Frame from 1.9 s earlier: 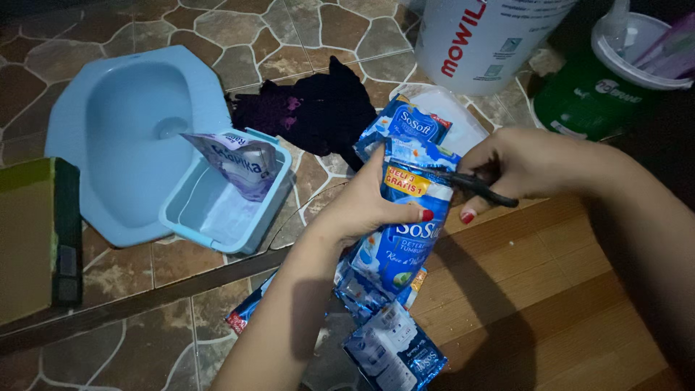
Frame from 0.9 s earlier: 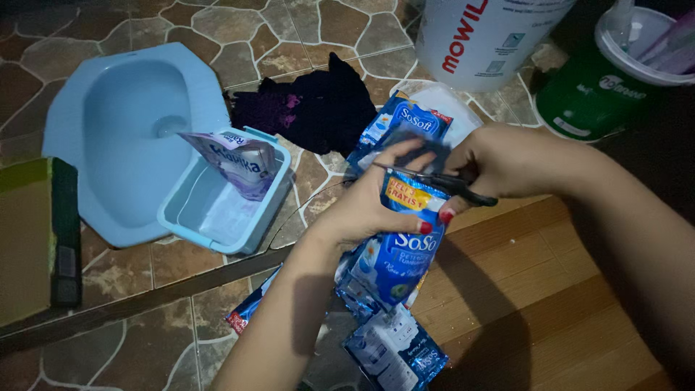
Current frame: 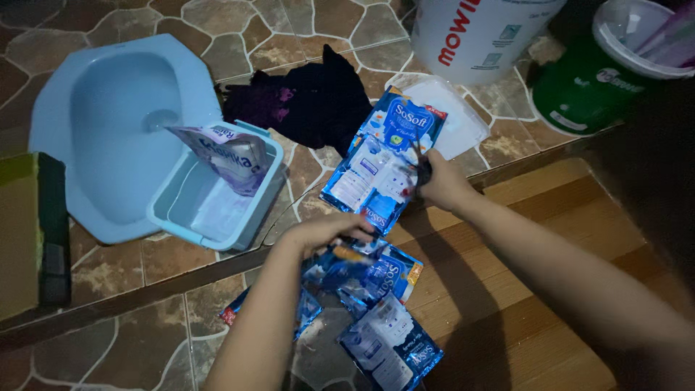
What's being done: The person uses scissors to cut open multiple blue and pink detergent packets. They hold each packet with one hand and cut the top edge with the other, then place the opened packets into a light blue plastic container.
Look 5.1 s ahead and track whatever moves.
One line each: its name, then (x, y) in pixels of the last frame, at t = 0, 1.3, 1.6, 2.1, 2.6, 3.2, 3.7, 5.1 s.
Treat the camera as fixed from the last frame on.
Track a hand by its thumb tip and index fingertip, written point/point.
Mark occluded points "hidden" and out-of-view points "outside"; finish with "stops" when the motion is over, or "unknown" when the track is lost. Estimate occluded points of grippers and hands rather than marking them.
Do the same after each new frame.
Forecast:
black-handled scissors: (421, 165) (500, 208) (503, 190) (498, 190) (500, 190) (494, 190) (484, 188) (472, 180)
blue SoSoft detergent packet: (342, 264) (321, 322) stops
blue SoSoft detergent packet: (369, 185) (367, 210) (376, 208) (372, 207) (373, 206) (379, 207) (383, 209) (404, 213)
strip of blue SoSoft packets: (406, 122) (398, 136) (394, 135) (393, 135) (395, 136) (403, 137) (408, 140) (419, 142)
left hand: (362, 218)/(371, 231) (367, 182)/(370, 156) (370, 180)/(375, 152) (363, 187)/(364, 141) (363, 186)/(366, 146) (375, 187)/(377, 148) (381, 189)/(385, 152) (406, 192)/(410, 156)
right hand: (417, 191)/(425, 166) (512, 237)/(475, 221) (514, 230)/(473, 200) (518, 235)/(478, 205) (506, 227)/(485, 205) (502, 229)/(487, 208) (493, 224)/(484, 208) (486, 223)/(495, 200)

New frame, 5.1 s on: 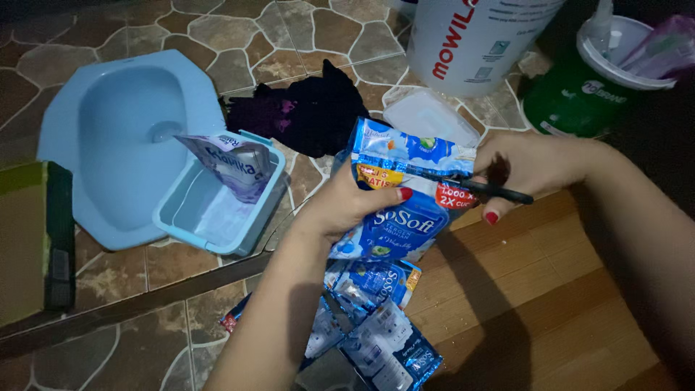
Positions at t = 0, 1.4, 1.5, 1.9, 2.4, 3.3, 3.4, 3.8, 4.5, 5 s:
black-handled scissors: (467, 185) (450, 186) (454, 182) (444, 181) (432, 182) (415, 193) (427, 190) (441, 179) (476, 103) (483, 89)
blue SoSoft detergent packet: (402, 217) (402, 223) (406, 225) (405, 225) (400, 225) (392, 288) stops
strip of blue SoSoft packets: (415, 147) (405, 151) (408, 150) (403, 148) (400, 148) (382, 171) (375, 160) (363, 163) (404, 170) (395, 168)
left hand: (403, 196)/(407, 162) (416, 204)/(416, 165) (418, 205)/(420, 167) (420, 205)/(421, 166) (416, 209)/(420, 184) (368, 145)/(392, 158) (364, 146)/(375, 149) (327, 144)/(347, 123) (351, 178)/(357, 156) (374, 160)/(362, 112)
right hand: (482, 226)/(490, 203) (461, 224)/(461, 210) (461, 221)/(459, 208) (451, 221)/(445, 204) (438, 223)/(444, 207) (430, 229)/(417, 217) (436, 222)/(417, 213) (438, 165)/(407, 187) (437, 133)/(459, 106) (438, 125)/(455, 95)

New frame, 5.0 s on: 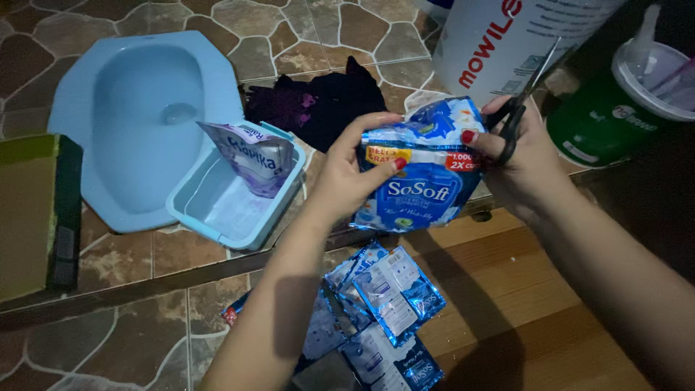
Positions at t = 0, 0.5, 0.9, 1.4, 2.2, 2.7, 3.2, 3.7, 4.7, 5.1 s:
black-handled scissors: (519, 106) (537, 184) (523, 193) (523, 197) (524, 195) (523, 197) (527, 190) (533, 194) (500, 183) (507, 173)
strip of blue SoSoft packets: (419, 177) (384, 179) (401, 199) (404, 201) (413, 206) (416, 207) (404, 197) (401, 195) (403, 194) (400, 190)
left hand: (399, 167)/(393, 117) (358, 153)/(348, 96) (381, 173)/(381, 116) (383, 172)/(386, 117) (398, 179)/(397, 123) (403, 177)/(404, 119) (391, 169)/(391, 110) (390, 168)/(388, 108) (393, 171)/(388, 115) (389, 164)/(379, 109)
right hand: (468, 138)/(489, 109) (537, 226)/(520, 195) (520, 234)/(502, 204) (520, 239)/(495, 202) (530, 238)/(513, 216) (525, 240)/(518, 215) (526, 236)/(516, 205) (527, 237)/(532, 212) (499, 223)/(518, 191) (504, 204)/(518, 179)

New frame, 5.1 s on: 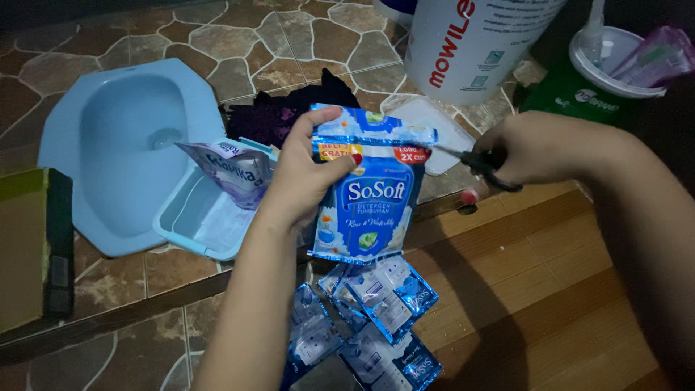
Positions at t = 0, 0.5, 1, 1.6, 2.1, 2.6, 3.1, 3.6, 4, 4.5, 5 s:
black-handled scissors: (474, 162) (470, 179) (467, 179) (459, 178) (475, 175) (465, 179) (464, 178) (459, 179) (464, 189) (454, 188) (473, 168)
strip of blue SoSoft packets: (371, 188) (386, 206) (391, 206) (395, 207) (381, 190) (391, 195) (399, 215) (400, 217) (402, 228) (392, 226) (392, 234)
left hand: (358, 164)/(343, 114) (369, 182)/(367, 127) (377, 182)/(373, 125) (382, 186)/(378, 125) (368, 178)/(360, 115) (391, 185)/(380, 118) (409, 201)/(404, 126) (414, 208)/(408, 130) (403, 202)/(411, 139) (409, 212)/(414, 142) (403, 219)/(407, 152)
right hand: (474, 192)/(486, 167) (473, 223)/(481, 195) (475, 220)/(493, 197) (463, 220)/(467, 197) (482, 215)/(492, 189) (469, 225)/(478, 187) (467, 230)/(456, 201) (465, 227)/(461, 206) (478, 236)/(455, 213) (459, 234)/(465, 213) (464, 199)/(452, 182)

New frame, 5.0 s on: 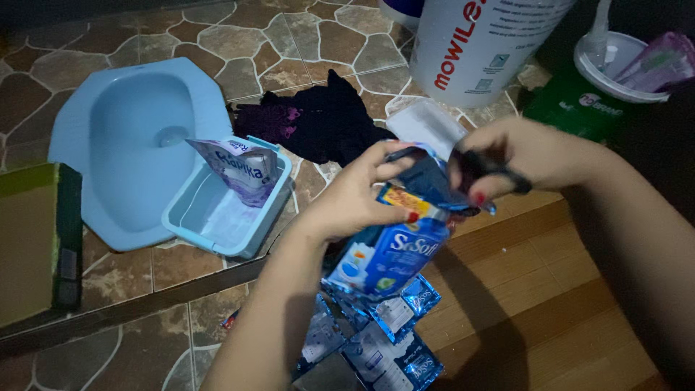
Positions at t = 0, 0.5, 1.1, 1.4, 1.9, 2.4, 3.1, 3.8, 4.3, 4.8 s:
black-handled scissors: (483, 168) (420, 182) (379, 229) (402, 217) (581, 122) outside outside outside (436, 217) (433, 201)
strip of blue SoSoft packets: (400, 234) (366, 230) (356, 263) (357, 266) stops
pink SoSoft detergent packet: (657, 64) (657, 64) (657, 64) (657, 64) (657, 64) outside outside (509, 70) (288, 57) (308, 68)
left hand: (412, 218)/(417, 152) (368, 199)/(370, 181) (345, 234)/(339, 223) (337, 238)/(336, 227) (433, 191)/(423, 180) (616, 54)/(604, 48) (596, 46)/(592, 24) (379, 141)/(378, 112) (280, 117)/(299, 90) (297, 125)/(321, 93)
right hand: (474, 200)/(461, 183) (415, 201)/(412, 180) (391, 244)/(385, 226) (399, 233)/(398, 210) (554, 127)/(569, 114) (683, 65)/outside outside (490, 27)/(489, 11) (442, 257)/(415, 238) (441, 241)/(402, 231)

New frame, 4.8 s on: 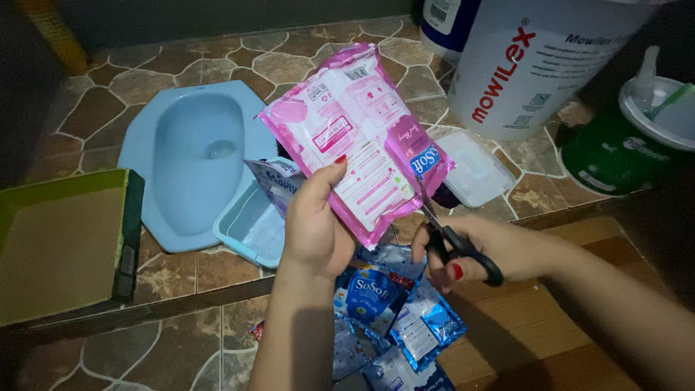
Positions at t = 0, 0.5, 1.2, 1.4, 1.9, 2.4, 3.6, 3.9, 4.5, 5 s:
black-handled scissors: (447, 239) (456, 241) (449, 242) (450, 240) (449, 235) (446, 235) (463, 233) (464, 231) (442, 224) (430, 214)
pink SoSoft detergent packet: (356, 143) (360, 146) (359, 149) (363, 149) (371, 146) (375, 147) (367, 157) (368, 161) (380, 155) (384, 144)
left hand: (337, 164)/(359, 139) (338, 166)/(361, 142) (338, 170)/(361, 145) (346, 174)/(368, 154) (357, 179)/(381, 161) (361, 182)/(382, 171) (353, 188)/(377, 165) (353, 188)/(380, 168) (360, 197)/(386, 167) (367, 188)/(392, 164)
right hand: (450, 275)/(419, 262) (460, 278)/(428, 269) (443, 279)/(454, 276) (447, 278)/(447, 271) (447, 271)/(449, 267) (444, 267)/(443, 266) (479, 250)/(464, 268) (482, 249)/(465, 266) (444, 252)/(441, 255) (423, 250)/(430, 249)

